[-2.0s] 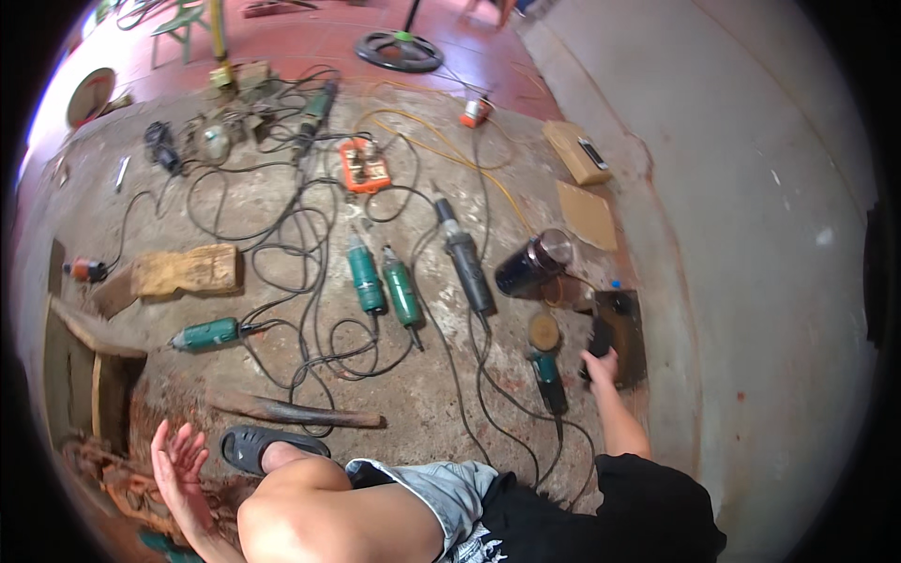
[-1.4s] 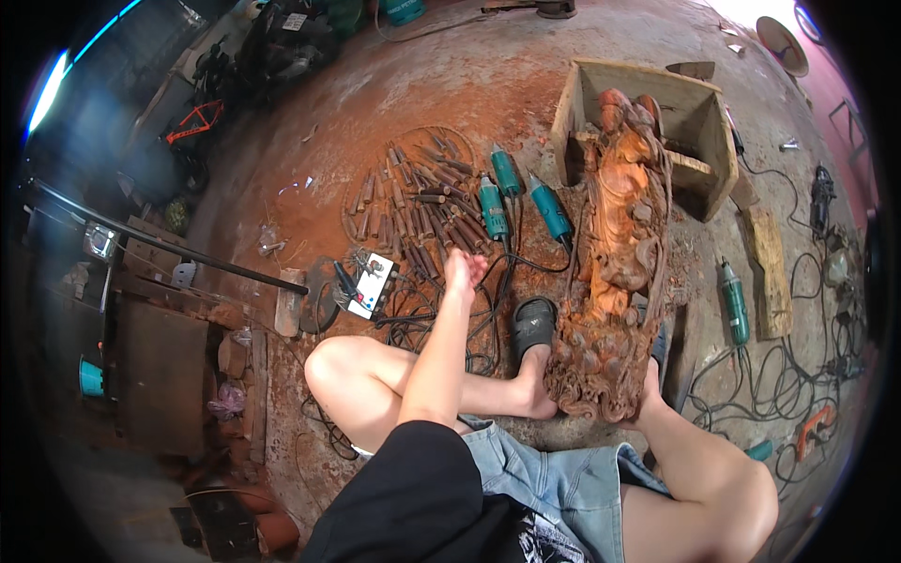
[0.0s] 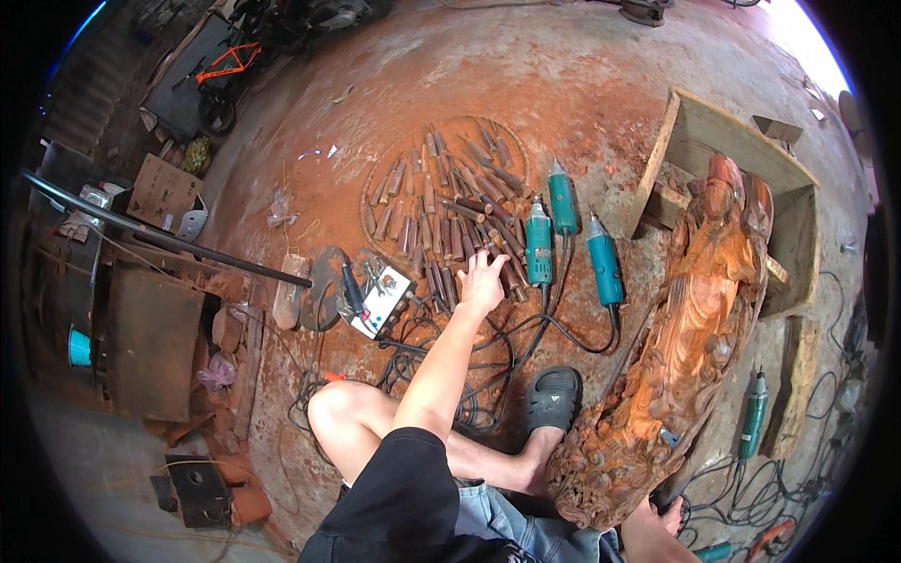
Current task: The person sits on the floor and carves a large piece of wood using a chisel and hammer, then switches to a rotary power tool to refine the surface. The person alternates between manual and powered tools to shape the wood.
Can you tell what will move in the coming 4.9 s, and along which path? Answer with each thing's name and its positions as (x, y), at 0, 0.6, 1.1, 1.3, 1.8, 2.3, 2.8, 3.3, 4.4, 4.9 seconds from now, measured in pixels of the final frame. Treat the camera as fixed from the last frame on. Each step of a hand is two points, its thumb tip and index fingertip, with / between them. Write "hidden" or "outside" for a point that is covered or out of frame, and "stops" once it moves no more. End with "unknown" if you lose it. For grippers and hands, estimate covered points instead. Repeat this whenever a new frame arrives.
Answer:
wooden club mallet: hidden hidden hidden hidden hidden hidden hidden (677, 459) hidden (763, 542)
wood-handled chisel: (438, 287) (438, 287) (438, 287) (438, 287) (438, 287) (434, 279) (465, 290) (459, 261) (734, 476) (728, 478)
left hand: (492, 283)/(503, 257) (507, 273)/(508, 251) (550, 275)/(534, 247) (541, 271)/(537, 253) (465, 289)/(448, 283) (461, 293)/(442, 284) (478, 292)/(463, 290) (395, 217)/(400, 211) (758, 500)/(770, 452) (752, 503)/(760, 466)

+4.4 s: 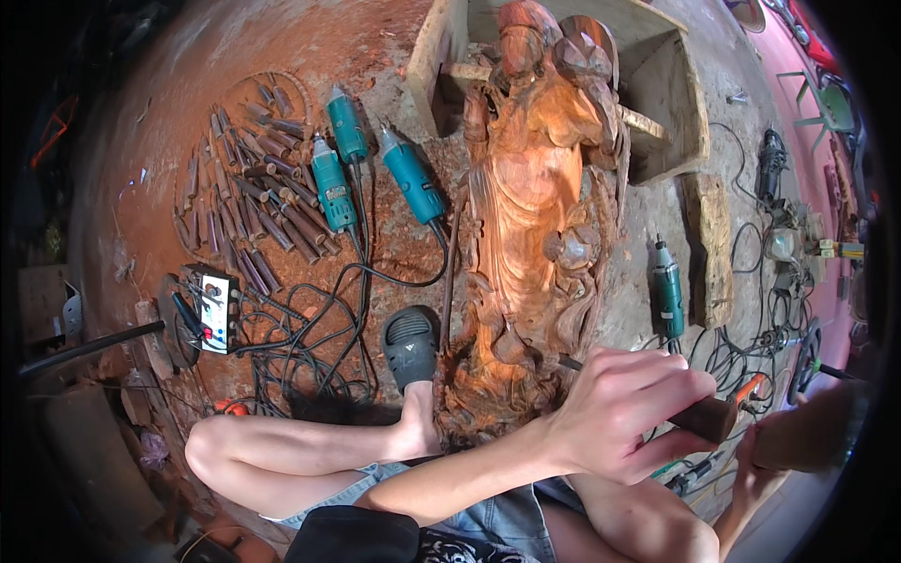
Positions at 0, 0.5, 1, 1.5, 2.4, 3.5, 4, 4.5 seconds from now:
wooden club mallet: (805, 436) (737, 429) (711, 443) (666, 420) (728, 411) (748, 469) (702, 466) (677, 455)
wood-handled chisel: (662, 401) (655, 397) (631, 397) (626, 390) (624, 423) (633, 409) (625, 406) (610, 407)
left hand: (703, 446)/(704, 381) (700, 431)/(695, 385) (675, 430)/(675, 386) (653, 422)/(657, 384) (657, 468)/(676, 417) (668, 449)/(677, 402) (641, 451)/(653, 408) (626, 452)/(638, 409)
right hand: (744, 434)/(791, 401) (726, 445)/(744, 424) (673, 447)/(702, 427) (647, 433)/(674, 413) (677, 441)/(727, 409) (693, 450)/(717, 436) (657, 440)/(680, 429) (644, 436)/(668, 426)

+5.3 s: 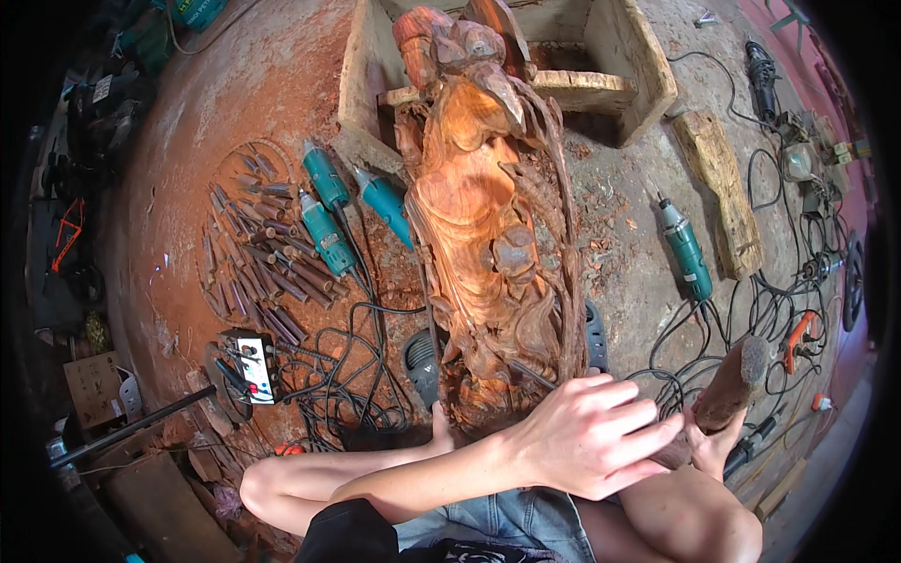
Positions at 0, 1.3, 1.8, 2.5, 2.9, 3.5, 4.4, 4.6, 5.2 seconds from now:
wooden club mallet: (731, 386) (774, 358) hidden hidden (815, 359) (790, 392) (765, 408) (759, 405) (727, 413)
wood-handled chisel: (612, 419) (657, 409) (644, 410) (662, 387) (650, 377) (641, 378) (633, 403) (629, 398) (616, 397)
left hand: (648, 468)/(673, 419) (704, 456)/(720, 398) (706, 466)/(703, 387) (716, 433)/(702, 372) (722, 418)/(699, 366) (700, 416)/(678, 378) (679, 452)/(670, 407) (676, 445)/(666, 400) (660, 450)/(654, 404)
right hand: (689, 409)/(722, 389) (718, 418)/(755, 378) (823, 375)/(863, 340) (802, 389)/(842, 346) (794, 390)/(825, 357) (733, 411)/(757, 383) (733, 416)/(761, 391) (724, 412)/(753, 387) (703, 405)/(737, 380)

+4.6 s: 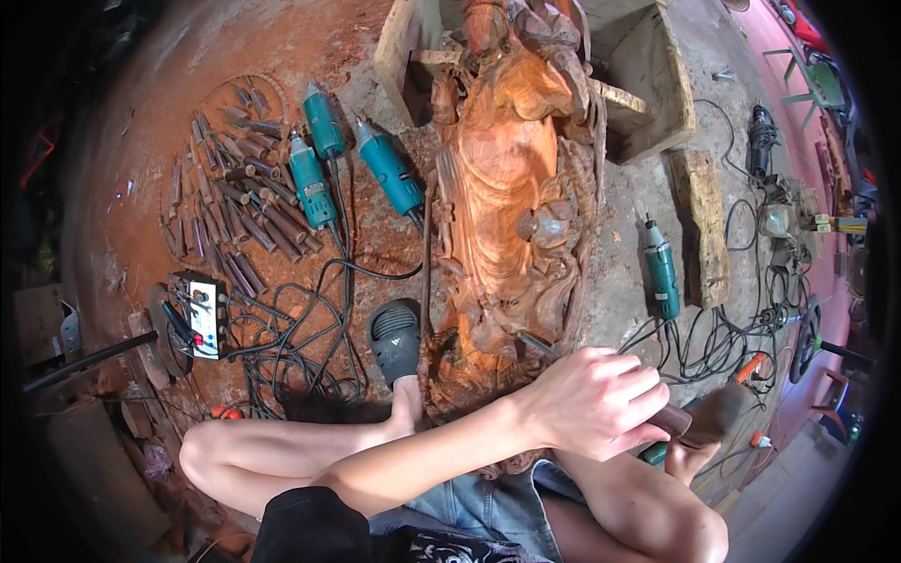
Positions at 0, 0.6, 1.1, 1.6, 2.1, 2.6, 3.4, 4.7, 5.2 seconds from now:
wooden club mallet: (714, 417) (682, 421) (667, 419) (696, 388) (721, 453) (693, 449) (712, 397) (704, 426) (618, 363)
wood-handled chisel: (614, 386) (602, 384) (584, 391) (600, 394) (595, 403) (584, 395) (589, 407) (602, 428) (633, 448)
left hand: (656, 434)/(650, 390) (640, 438)/(639, 393) (620, 439)/(615, 403) (639, 449)/(650, 407) (631, 461)/(647, 412) (610, 454)/(618, 415) (620, 471)/(623, 425) (627, 477)/(625, 454) (662, 508)/(669, 468)
right hand: (680, 420)/(709, 400) (659, 411)/(694, 392) (652, 409)/(691, 390) (650, 410)/(690, 392) (673, 413)/(700, 405) (641, 433)/(662, 397) (672, 420)/(692, 399) (647, 417)/(670, 402) (581, 414)/(607, 384)

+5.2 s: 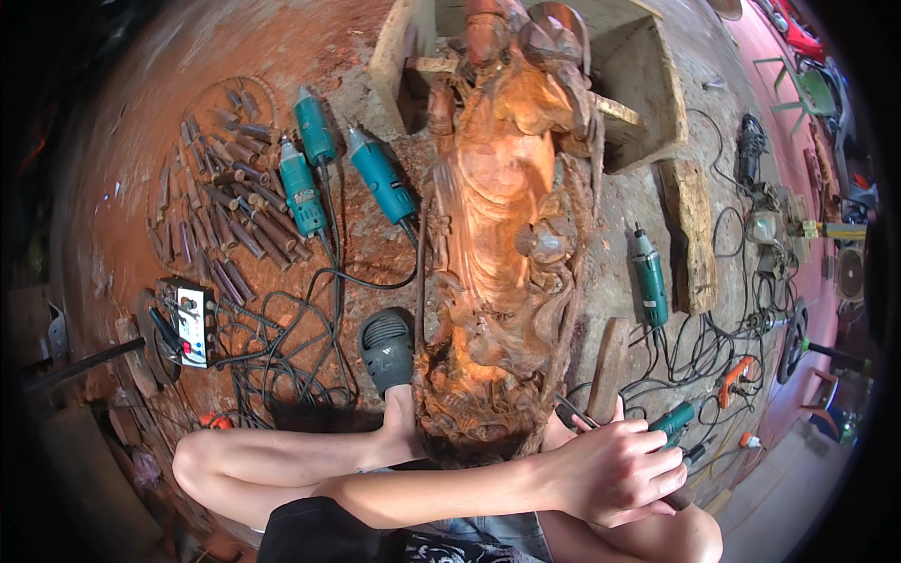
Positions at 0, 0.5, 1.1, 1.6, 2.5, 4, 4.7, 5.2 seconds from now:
wooden club mallet: (608, 373) (581, 376) (584, 366) (598, 352) (595, 314) stops
wood-handled chisel: (626, 457) (601, 491) (438, 361) (227, 253) hidden hidden hidden hidden
blue-teal rotary grinder: (380, 177) (380, 177) (380, 177) (380, 177) (325, 227) (305, 213) (342, 516) (617, 431)
left hand: (656, 514)/(662, 476) (638, 533)/(652, 491) (462, 371)/(448, 343) (234, 264)/(244, 260) (307, 240)/(300, 213) (304, 197)/(324, 180) outside/(284, 511) (576, 494)/(585, 477)
right hand: (572, 424)/(597, 394) (542, 422)/(569, 394) (559, 410)/(580, 380) (561, 395)/(584, 376) (533, 375)/(531, 355) (552, 389)/(553, 370) outside/(752, 533) (683, 549)/(723, 450)

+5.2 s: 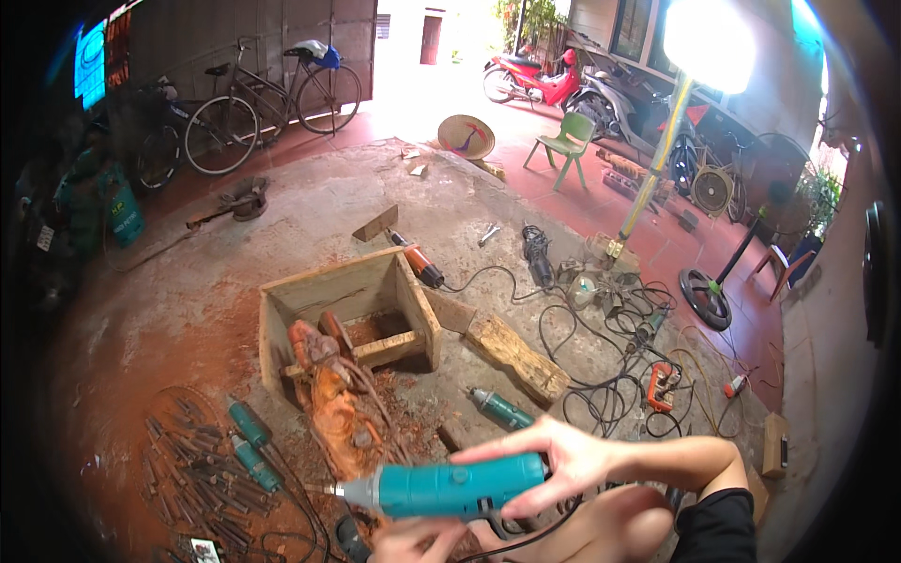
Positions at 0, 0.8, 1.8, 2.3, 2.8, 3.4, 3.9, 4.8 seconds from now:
blue-teal rotary grinder: (450, 488) (572, 533) (538, 516) (551, 521) (542, 524) (539, 528) (539, 535) (547, 537)
left hand: (457, 530)/(452, 518) (512, 523)/(521, 496) (468, 495)/(462, 473) (483, 497)/(477, 474) (477, 496)/(476, 473) (480, 501)/(477, 477) (482, 507)/(480, 482) (488, 516)/(494, 491)
right hand: (510, 512)/(460, 457) (574, 537)/(525, 504) (570, 523)/(545, 477) (566, 530)/(552, 483) (571, 537)/(572, 487) (565, 527)/(569, 492) (561, 538)/(559, 497) (544, 536)/(526, 503)

